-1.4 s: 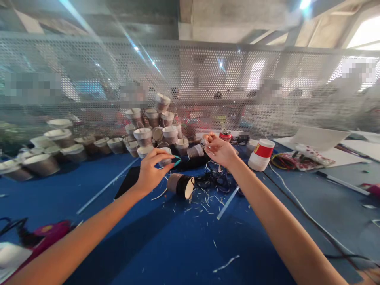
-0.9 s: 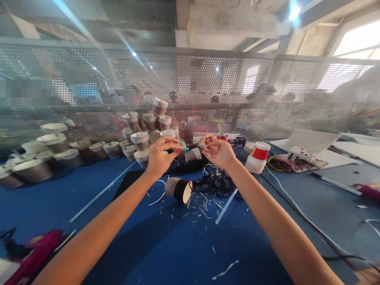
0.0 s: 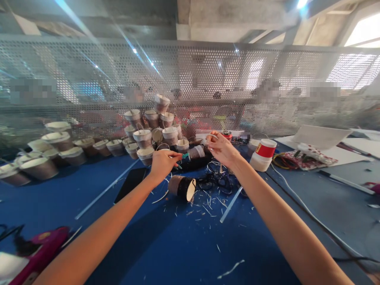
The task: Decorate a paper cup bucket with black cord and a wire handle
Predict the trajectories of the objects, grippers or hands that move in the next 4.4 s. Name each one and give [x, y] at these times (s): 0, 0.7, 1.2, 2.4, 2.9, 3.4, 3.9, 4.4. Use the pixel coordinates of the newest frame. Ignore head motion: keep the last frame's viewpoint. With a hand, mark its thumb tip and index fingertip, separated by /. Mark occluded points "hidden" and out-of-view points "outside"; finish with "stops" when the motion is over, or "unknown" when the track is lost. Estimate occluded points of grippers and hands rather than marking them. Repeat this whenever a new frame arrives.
paper cup wrapped with black cord: [182, 188] [169, 213] hidden [190, 173] stops
right hand: [208, 145]/[214, 134] [202, 144]/[203, 143] [162, 187]/[157, 189] [196, 141]/[194, 143] [198, 144]/[197, 145] [197, 142]/[198, 149] [205, 148]/[213, 148] [261, 197]/[261, 189]

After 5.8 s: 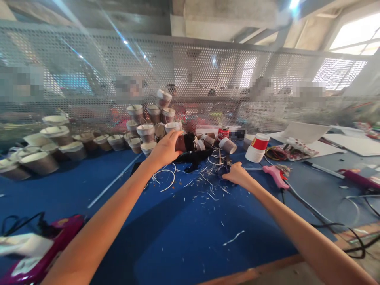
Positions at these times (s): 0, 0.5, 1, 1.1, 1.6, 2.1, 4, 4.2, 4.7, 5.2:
paper cup wrapped with black cord: [186, 143] [195, 167] [200, 165] [200, 165] [202, 164] [199, 161] [181, 157] [182, 153] [182, 140] [191, 140]
black cord: [195, 160] [199, 175] [202, 174] [202, 174] [202, 172] [199, 162] [228, 162] stops
blue-handled scissors: [225, 168] [235, 157] [230, 156] [230, 156] [232, 160] [229, 171] [248, 146] [243, 150] [219, 169] [215, 166]
left hand: [180, 150]/[185, 134] [184, 169]/[199, 158] [203, 168]/[197, 158] [202, 166]/[197, 163] [196, 157]/[196, 161] [190, 144]/[190, 146] [174, 164]/[182, 143] [177, 161]/[183, 141] [177, 147]/[180, 126] [186, 150]/[187, 128]
right hand: [223, 176]/[231, 167] [237, 162]/[235, 162] [231, 164]/[230, 163] [232, 165]/[230, 164] [235, 161]/[230, 167] [237, 156]/[224, 177] [235, 146]/[239, 148] [236, 147]/[242, 147] [213, 159]/[213, 177] [209, 166]/[211, 174]

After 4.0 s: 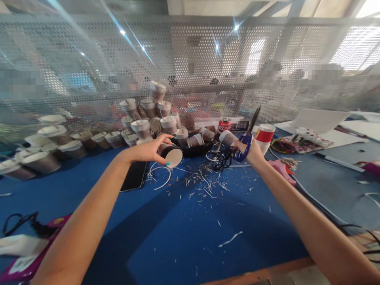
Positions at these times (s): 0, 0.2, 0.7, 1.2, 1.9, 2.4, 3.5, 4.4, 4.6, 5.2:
paper cup wrapped with black cord: [170, 154] [172, 150] [169, 136] [177, 136] [183, 140] [184, 140] [184, 141] [200, 157] [199, 157] [202, 156]
blue-handled scissors: [247, 139] [242, 144] [212, 166] [208, 163] [210, 157] [209, 156] hidden [220, 159] [220, 159] [223, 158]
left hand: [167, 161]/[175, 139] [170, 158]/[176, 137] [169, 143]/[169, 120] [177, 146]/[176, 122] [183, 150]/[184, 127] [185, 150]/[185, 127] [176, 135]/[184, 136] [195, 156]/[193, 153] [189, 151]/[187, 155] [168, 152]/[174, 144]
right hand: [234, 139]/[239, 141] [235, 140]/[242, 140] [207, 155]/[208, 175] [202, 163]/[205, 171] [206, 160]/[216, 158] [206, 160]/[215, 157] unknown

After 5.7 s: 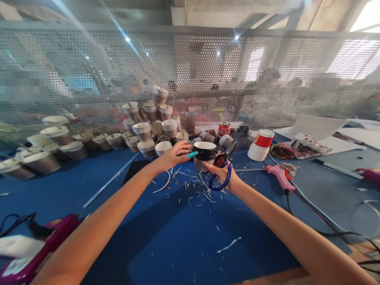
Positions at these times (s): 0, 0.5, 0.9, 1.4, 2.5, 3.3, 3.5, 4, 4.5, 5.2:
paper cup wrapped with black cord: [204, 156] [191, 156] [194, 162] stops
blue-handled scissors: [224, 165] [227, 160] [214, 164] [214, 165] [214, 166] [215, 163] [221, 167] [216, 161] [213, 164] [214, 166]
left hand: [192, 156]/[193, 144] [196, 161]/[191, 150] [199, 171]/[194, 158] [199, 172]/[193, 158] [198, 171]/[194, 159] [199, 170]/[194, 158] [199, 170]/[193, 158] [198, 169]/[192, 157] stops
right hand: [206, 165]/[207, 157] [213, 158]/[221, 154] [212, 167]/[217, 160] [213, 168]/[217, 162] [211, 169]/[220, 165] [213, 167]/[221, 162] [212, 166]/[221, 166] [211, 168]/[217, 154] [211, 172]/[217, 160] [209, 173]/[216, 165]

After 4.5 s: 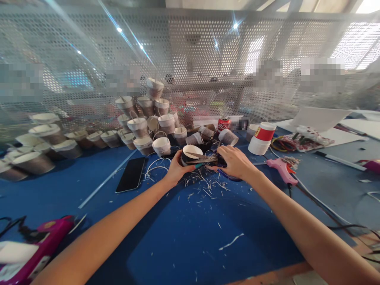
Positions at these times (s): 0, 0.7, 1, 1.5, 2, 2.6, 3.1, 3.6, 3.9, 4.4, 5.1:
paper cup wrapped with black cord: [192, 156] [192, 157] [192, 157] [191, 156] [195, 160] [196, 162] [184, 154] [219, 201] [207, 171] [179, 151] [180, 154]
blue-handled scissors: [213, 160] [214, 162] [214, 162] [215, 155] [218, 155] [217, 156] [232, 154] [239, 151] [236, 150] [237, 152] [232, 157]
left hand: [197, 167]/[189, 152] [198, 168]/[189, 151] [198, 168]/[189, 152] [197, 166]/[189, 151] [199, 172]/[194, 152] [197, 176]/[196, 158] [186, 155]/[184, 149] [211, 212]/[227, 188] [211, 184]/[209, 162] [189, 157]/[176, 147] [205, 168]/[211, 151]
right hand: [211, 168]/[217, 156] [209, 169]/[216, 161] [209, 169]/[216, 160] [210, 161]/[219, 156] [214, 158]/[221, 153] [215, 160]/[221, 157] [226, 151]/[235, 155] [235, 147]/[242, 153] [235, 150]/[243, 153] [237, 155]/[241, 157] [237, 161]/[242, 157]

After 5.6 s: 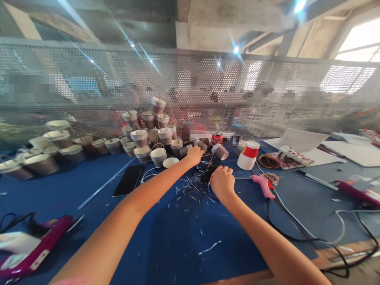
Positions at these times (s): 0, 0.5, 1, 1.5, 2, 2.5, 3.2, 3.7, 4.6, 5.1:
brown paper cup bucket with white band: [186, 150] [188, 150] [188, 153] [195, 137] [184, 131] [186, 132] stops
brown paper cup bucket with white band: [201, 146] [201, 146] [201, 146] [201, 146] [201, 146] [201, 146] [200, 147] [181, 115] [181, 122] [180, 121]
left hand: [199, 161]/[203, 156] [200, 141]/[198, 142] [195, 150]/[199, 149] [191, 141]/[194, 135] [189, 133]/[183, 128] unknown
right hand: [216, 173]/[220, 172] [213, 173]/[216, 173] [211, 174]/[215, 174] [211, 174]/[215, 173] stops

